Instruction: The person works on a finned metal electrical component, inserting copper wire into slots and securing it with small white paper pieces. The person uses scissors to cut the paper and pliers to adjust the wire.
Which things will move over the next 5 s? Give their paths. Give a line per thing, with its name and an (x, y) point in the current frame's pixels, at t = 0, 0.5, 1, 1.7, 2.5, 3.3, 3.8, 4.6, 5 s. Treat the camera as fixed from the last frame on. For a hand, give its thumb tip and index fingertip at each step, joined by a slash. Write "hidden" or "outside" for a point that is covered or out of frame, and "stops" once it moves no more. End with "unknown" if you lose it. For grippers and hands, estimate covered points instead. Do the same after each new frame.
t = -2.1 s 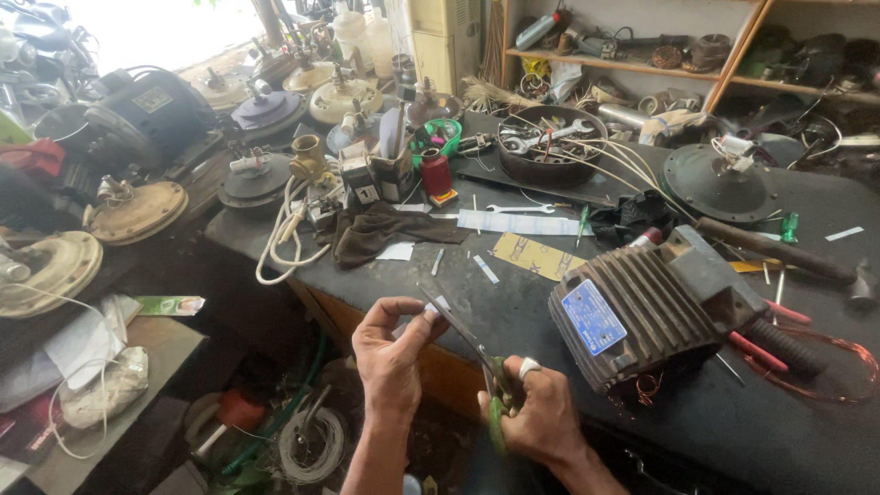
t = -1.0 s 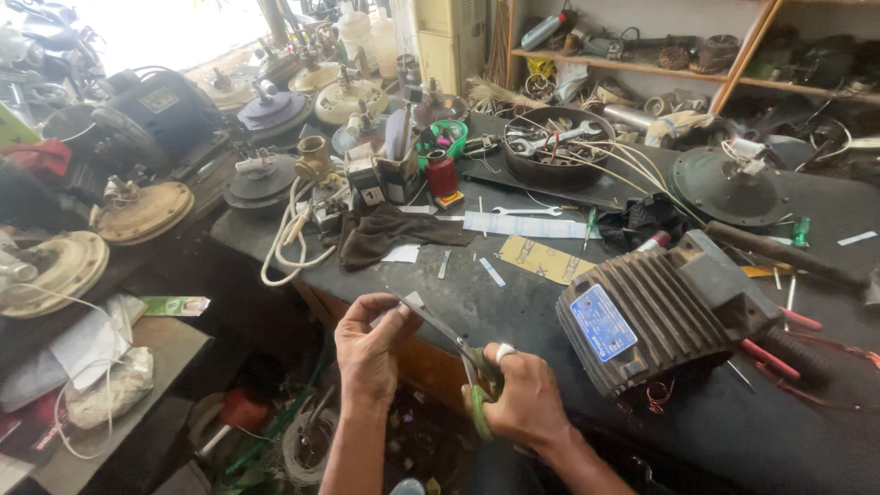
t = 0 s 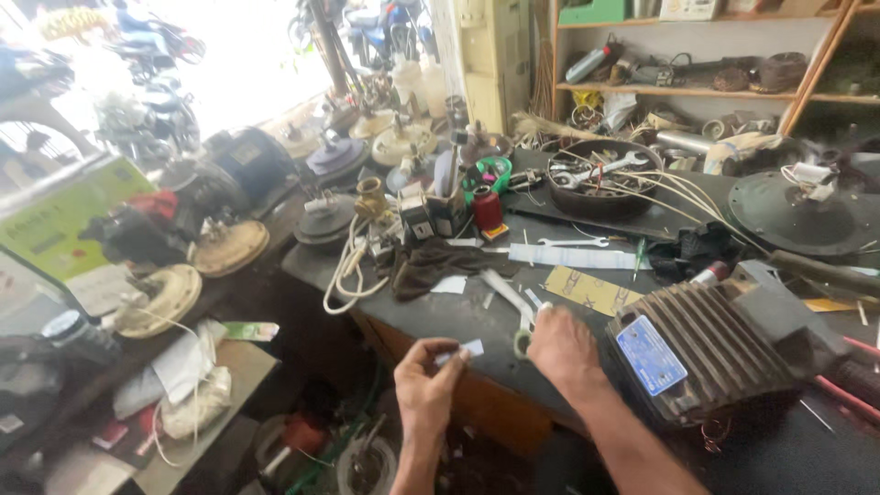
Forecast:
small white paper piece: (465, 351) (567, 447) outside (753, 428) hidden hidden hidden hidden hidden
left hand: (464, 351)/(458, 344) (585, 453)/(576, 432) outside outside/(679, 409) (682, 453)/(684, 415) outside (607, 293)/(605, 297) (600, 318)/(602, 306) (593, 297)/(597, 300)
right hand: (532, 329)/(542, 325) (598, 465)/(593, 437) outside (774, 445)/(778, 441) (695, 408)/(710, 422) (688, 400)/(701, 418) (692, 402)/(710, 412) (721, 438)/(716, 441) (718, 432)/(707, 426)

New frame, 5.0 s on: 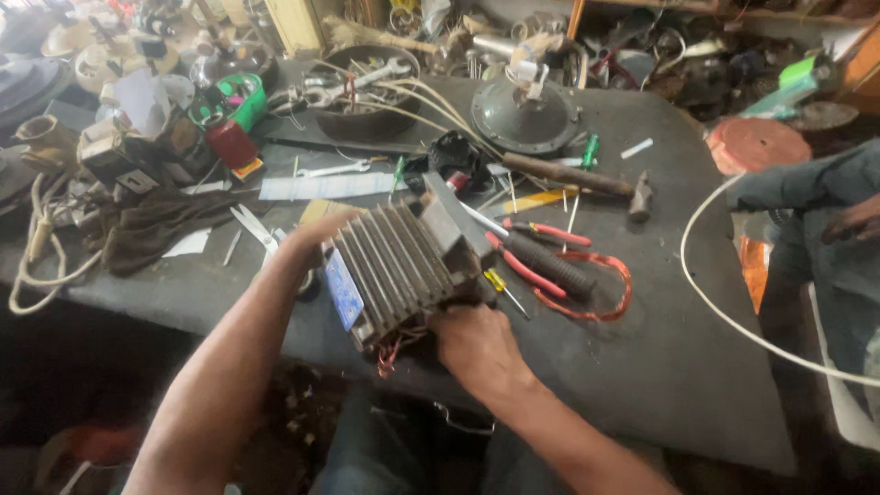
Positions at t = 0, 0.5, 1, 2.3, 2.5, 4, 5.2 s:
red-handled pliers: (523, 245) (523, 245) (523, 245) (523, 245) (523, 245) (526, 248) (532, 410)
left hand: (366, 232)/(375, 233) (355, 239)/(360, 242) (356, 217)/(361, 226) (337, 240)/(345, 247) (336, 238)/(349, 241) (381, 245)/(395, 237) (379, 250)/(386, 229)
right hand: (445, 339)/(439, 336) (447, 331)/(439, 331) (444, 328)/(428, 323) (433, 326)/(431, 313) (433, 340)/(422, 318) (536, 226)/(535, 210) (534, 434)/(495, 391)

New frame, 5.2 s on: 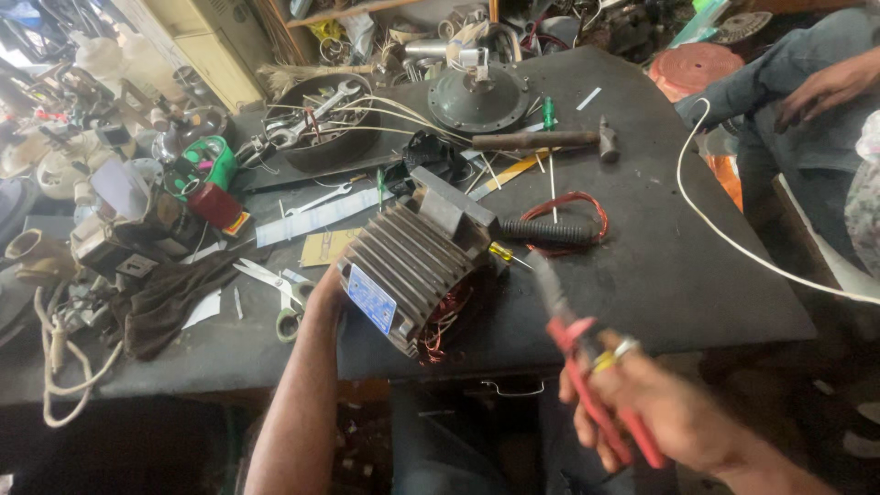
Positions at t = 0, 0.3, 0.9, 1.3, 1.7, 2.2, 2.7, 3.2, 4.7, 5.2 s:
red-handled pliers: (580, 355) (506, 357) (474, 331) (473, 325) (474, 323) (472, 322) (475, 329) (472, 320) (662, 281) (653, 285)
left hand: (386, 256)/(387, 235) (386, 259)/(389, 238) (385, 261)/(388, 241) (385, 263)/(386, 236) (385, 263)/(387, 238) (382, 258)/(385, 241) (386, 264)/(386, 238) (383, 265)/(385, 243) (361, 261)/(368, 259) (365, 259)/(375, 254)
right hand: (595, 369)/(546, 344) (502, 352)/(502, 341) (477, 342)/(478, 324) (477, 332)/(487, 316) (472, 335)/(485, 325) (478, 330)/(491, 328) (473, 338)/(493, 337) (472, 341)/(488, 334) (663, 327)/(667, 301) (459, 335)/(470, 334)

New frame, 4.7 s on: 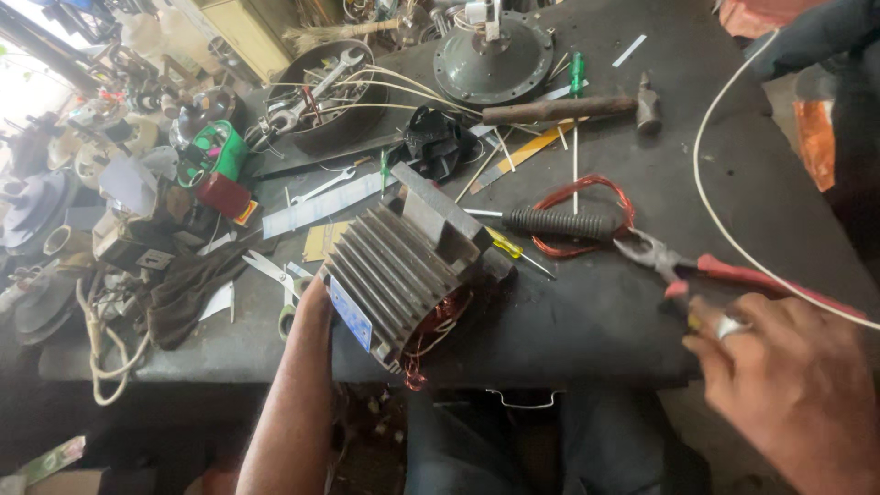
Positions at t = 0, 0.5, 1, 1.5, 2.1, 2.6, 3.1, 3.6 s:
finned metal motor housing: (404, 269) (404, 269) (404, 269) (397, 271) (397, 282) (405, 269) (398, 270) (368, 266)
left hand: (361, 246)/(369, 243) (361, 247)/(374, 240) (373, 247)/(385, 244) (297, 244)/(319, 233) (340, 238)/(352, 223) (363, 228)/(366, 214) (358, 230)/(361, 218) (303, 259)/(313, 247)
right hand: (689, 341)/(696, 310) (451, 338)/(464, 336) (454, 336)/(442, 322) (453, 337)/(440, 316) (431, 343)/(413, 332) (439, 335)/(431, 330) (445, 330)/(439, 321) (348, 412)/(374, 316)

